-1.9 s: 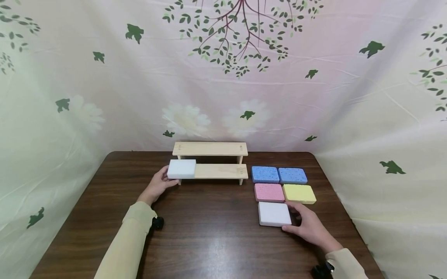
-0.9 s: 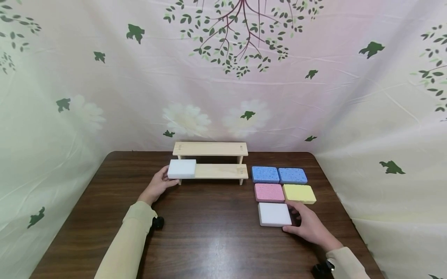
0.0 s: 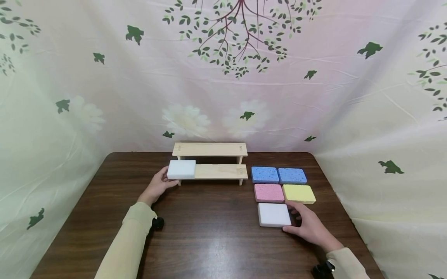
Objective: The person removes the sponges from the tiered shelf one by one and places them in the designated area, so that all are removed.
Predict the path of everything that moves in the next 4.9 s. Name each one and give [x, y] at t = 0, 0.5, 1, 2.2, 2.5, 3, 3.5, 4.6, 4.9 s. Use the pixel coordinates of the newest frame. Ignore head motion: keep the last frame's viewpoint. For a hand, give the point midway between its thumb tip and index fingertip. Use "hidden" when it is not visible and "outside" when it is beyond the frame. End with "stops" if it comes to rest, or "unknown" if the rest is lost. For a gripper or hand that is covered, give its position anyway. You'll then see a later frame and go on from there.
right hand: [289, 216] [289, 215] [279, 202] [228, 187] [221, 182] [210, 176] [201, 173] [194, 169] [193, 169]

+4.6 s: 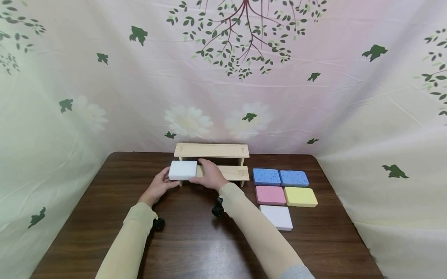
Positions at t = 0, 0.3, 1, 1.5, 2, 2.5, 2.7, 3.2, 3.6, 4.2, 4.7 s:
white sponge: [183, 170] [183, 170] [184, 169] [184, 168] [186, 169] [189, 170] [189, 170] [192, 169] [197, 172] [204, 175] [209, 178]
right hand: [196, 170] [195, 170] [194, 169] [195, 169] [196, 170] [199, 170] [199, 171] [204, 171] [208, 172] [216, 176] [221, 178]

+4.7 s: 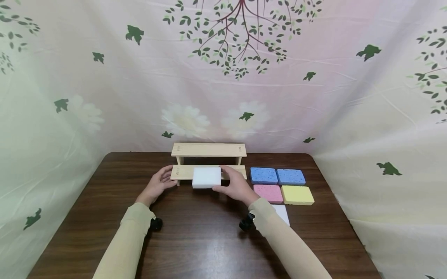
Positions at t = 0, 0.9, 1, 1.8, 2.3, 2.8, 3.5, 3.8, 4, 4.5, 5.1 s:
white sponge: [207, 177] [216, 180] [218, 181] [234, 183] [243, 185] [253, 188] [266, 193] [272, 195] [278, 195] [290, 200] [304, 208]
right hand: [218, 177] [228, 181] [229, 182] [246, 184] [254, 186] [266, 189] [279, 195] [286, 197] [291, 198] [304, 203] [318, 210]

